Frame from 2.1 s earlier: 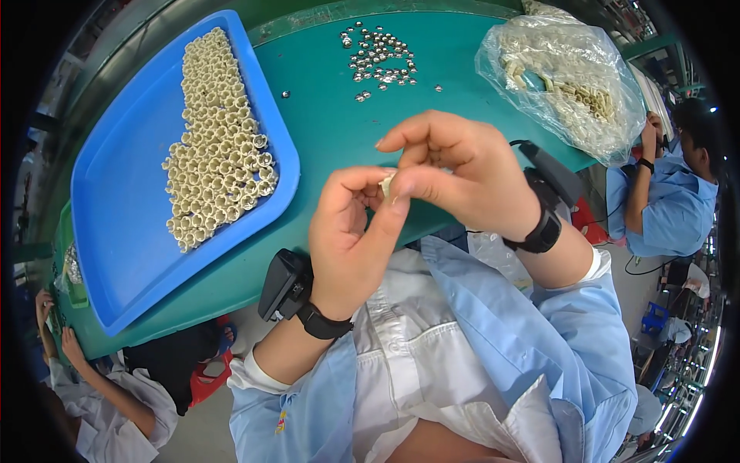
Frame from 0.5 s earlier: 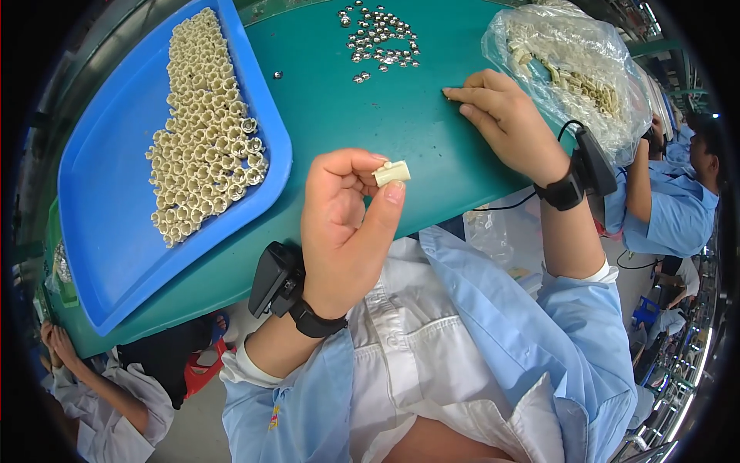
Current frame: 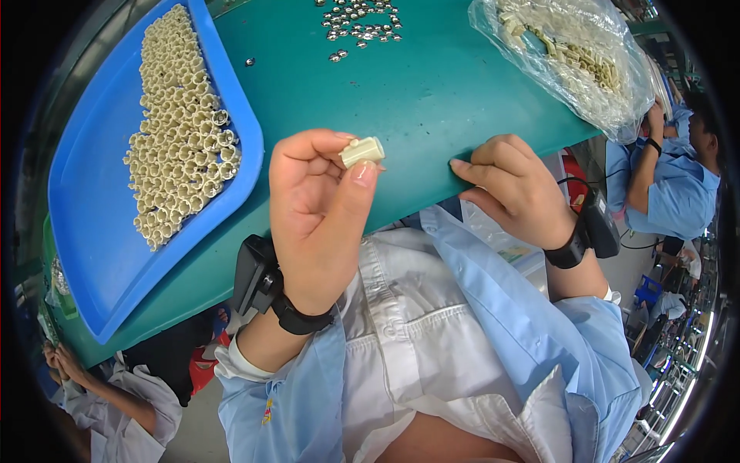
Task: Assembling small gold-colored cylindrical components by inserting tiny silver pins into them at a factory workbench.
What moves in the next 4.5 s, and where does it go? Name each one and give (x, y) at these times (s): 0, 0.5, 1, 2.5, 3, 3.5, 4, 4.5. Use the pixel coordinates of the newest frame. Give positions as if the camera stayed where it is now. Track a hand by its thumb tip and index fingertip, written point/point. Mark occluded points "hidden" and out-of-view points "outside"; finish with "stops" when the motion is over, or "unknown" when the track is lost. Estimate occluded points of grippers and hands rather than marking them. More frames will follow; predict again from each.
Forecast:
cream cylindrical plastic sleeve: (362, 152) (346, 145) (348, 148) (374, 165) (362, 155) (141, 102) (150, 126) (149, 116)
left hand: (360, 170)/(348, 134) (343, 158)/(339, 122) (359, 164)/(342, 125) (381, 182)/(371, 145) (363, 171)/(334, 119) (364, 164)/(352, 133) (391, 171)/(387, 146) (386, 169)/(387, 147)
right hand: (469, 196)/(463, 169) (464, 169)/(458, 160) (379, 142)/(368, 136) (387, 165)/(391, 157) (378, 177)/(372, 139) (135, 112)/(140, 95) (138, 120)/(136, 120) (145, 86)/(145, 89)

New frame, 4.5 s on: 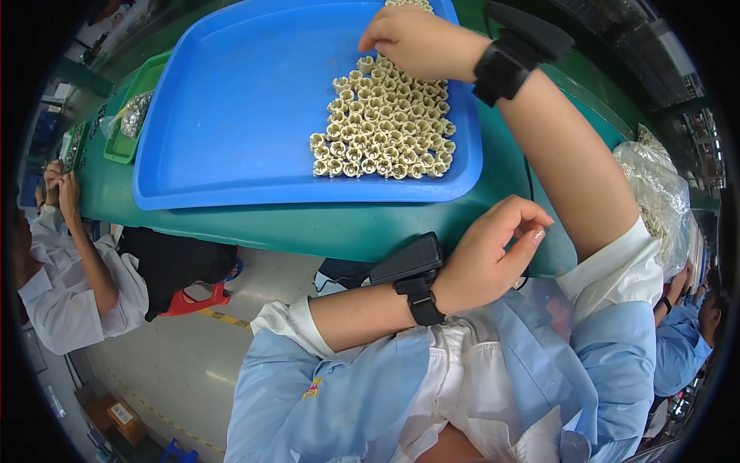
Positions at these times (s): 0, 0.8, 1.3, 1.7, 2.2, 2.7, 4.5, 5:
cream cylindrical plastic sleeve: hidden hidden hidden (619, 195) (544, 227) (525, 209) stops
left hand: (538, 236)/(547, 224) (527, 234)/(532, 218) (515, 228)/(520, 217) (519, 229)/(524, 218) (530, 229)/(534, 205) (518, 209)/(524, 195) (512, 216)/(520, 201) unknown
right hand: (388, 41)/(377, 42) (636, 161)/(630, 147) (606, 191)/(611, 190) (611, 200)/(617, 192) (547, 240)/(555, 221) (545, 138)/(547, 131) (574, 126)/(568, 118) (571, 130)/(564, 122)

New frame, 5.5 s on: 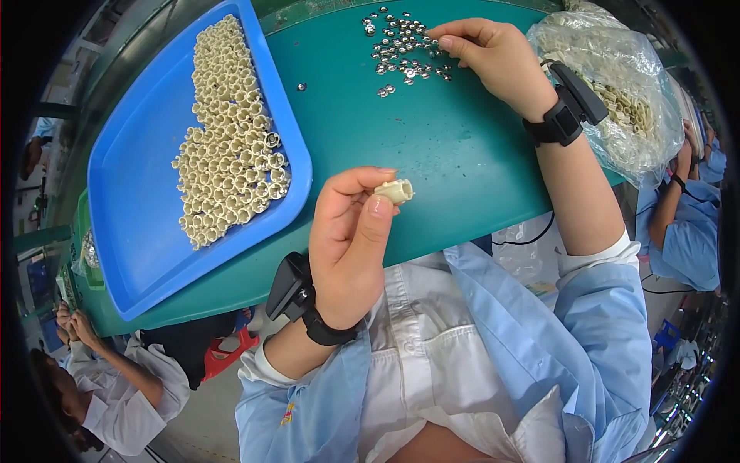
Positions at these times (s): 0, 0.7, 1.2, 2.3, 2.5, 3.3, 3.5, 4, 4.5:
cream cylindrical plastic sleeve: (394, 191) (388, 179) (393, 172) (384, 187) stops
small silver metal cap: (436, 44) (423, 93) (406, 154) hidden hidden (400, 191) (398, 189) (395, 186) (399, 190)
left hand: (376, 204)/(386, 176) (370, 186)/(378, 160) (373, 181)/(382, 152) (361, 184)/(377, 159) (362, 185)/(377, 160) (366, 187)/(378, 163) (371, 187)/(383, 163) (360, 184)/(378, 158) (361, 184)/(381, 161)
right hand: (441, 43)/(437, 36) (442, 84)/(421, 87) (420, 148)/(406, 135) (409, 174)/(404, 165) (406, 180)/(401, 171) (412, 186)/(397, 148) (418, 178)/(402, 156) (416, 177)/(409, 167) (413, 184)/(398, 152)

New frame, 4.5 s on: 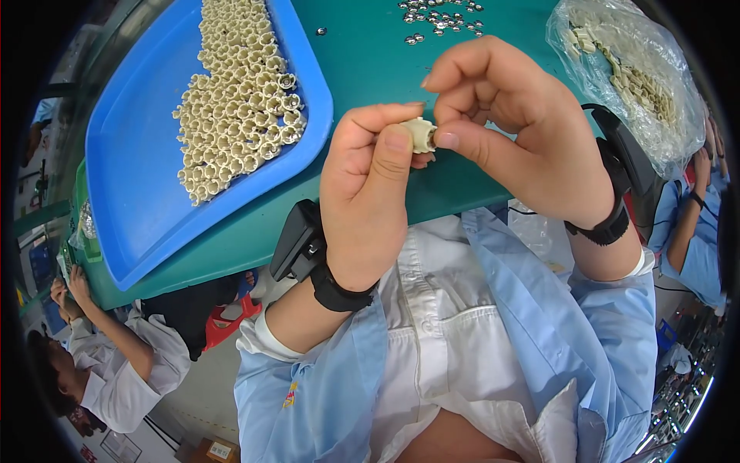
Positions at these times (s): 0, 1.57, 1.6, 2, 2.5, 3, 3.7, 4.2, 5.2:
cream cylindrical plastic sleeve: (420, 135) (212, 41) (201, 45) (198, 70) hidden hidden hidden hidden hidden
cream cylindrical plastic sleeve: hidden hidden hidden hidden hidden hidden (488, 144) (438, 134) hidden
left hand: (390, 128)/(411, 107) (428, 136)/(429, 110) (433, 135)/(434, 109) (464, 150)/(463, 123) (454, 147)/(453, 125) (431, 151)/(430, 130) (469, 151)/(459, 122) (434, 147)/(431, 122) unknown
right hand: (448, 133)/(434, 96) (225, 31)/(222, 21) (213, 37)/(210, 27) (203, 51)/(198, 56) outside (613, 70)/(619, 59) (494, 159)/(489, 122) (498, 20)/(495, 11) (484, 26)/(493, 25)

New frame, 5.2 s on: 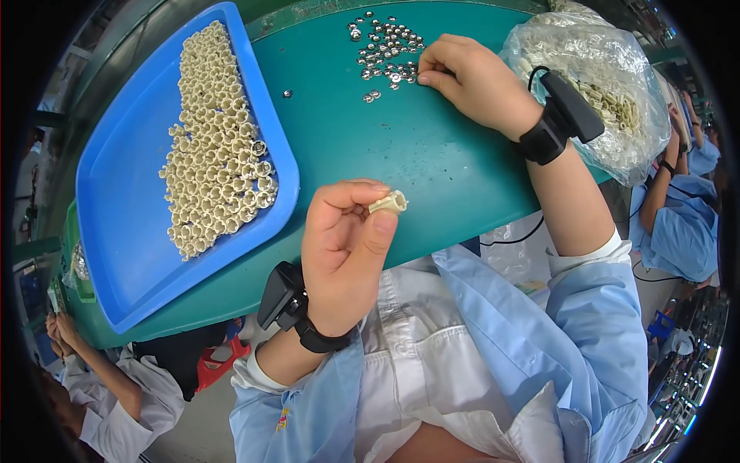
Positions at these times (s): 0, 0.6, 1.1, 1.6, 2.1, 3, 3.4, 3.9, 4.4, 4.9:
cream cylindrical plastic sleeve: hidden (383, 198) (375, 192) (376, 188) (378, 197) (219, 105) (173, 116) hidden hidden hidden
small silver metal cap: hidden (434, 52) (435, 64) (395, 181) hidden hidden hidden hidden hidden hidden
right hand: (426, 75)/(434, 72) (437, 49)/(435, 44) (445, 58)/(427, 54) (403, 166)/(394, 159) (395, 189)/(391, 181) (233, 99)/(225, 87) (171, 109)/(176, 102) (180, 87)/(177, 89) (518, 46)/(515, 32) (561, 94)/(568, 83)

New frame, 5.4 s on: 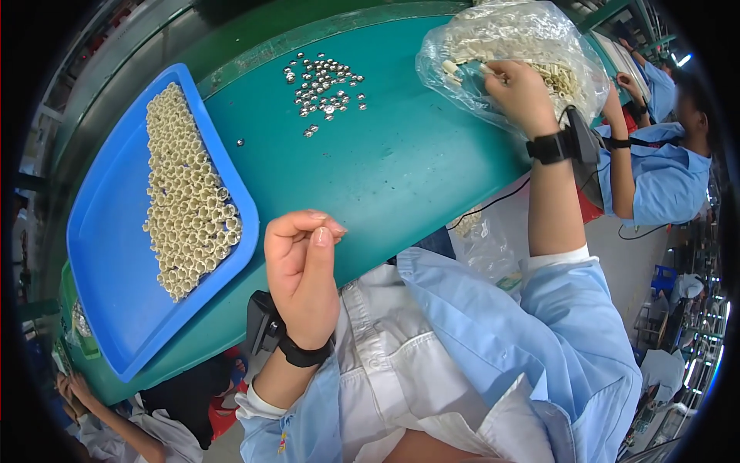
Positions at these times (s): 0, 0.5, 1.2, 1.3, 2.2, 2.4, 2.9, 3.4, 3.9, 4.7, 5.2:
cream cylindrical plastic sleeve: (488, 71) (336, 214) (316, 214) (314, 215) (305, 208) (305, 213) (309, 222) (300, 208) (140, 170) hidden hidden
small silver metal cap: hidden hidden hidden (337, 81) (311, 201) hidden hidden hidden hidden hidden hidden
left hand: (323, 234)/(317, 218) (344, 226)/(326, 197) (311, 227)/(308, 203) (307, 226)/(308, 203) (283, 213)/(293, 200) (285, 216)/(293, 204) (290, 224)/(292, 214) (282, 216)/(294, 200) (336, 217)/(324, 194) (361, 218)/(356, 199) (330, 232)/(324, 217)
right hand: (491, 76)/(493, 65) (363, 216)/(342, 198) (343, 89)/(340, 82) (345, 86)/(344, 81) (316, 196)/(311, 192) (316, 205)/(313, 198) (318, 225)/(308, 213) (309, 214)/(290, 195) (142, 167)/(142, 155) (197, 110)/(193, 110) (509, 92)/(515, 82)

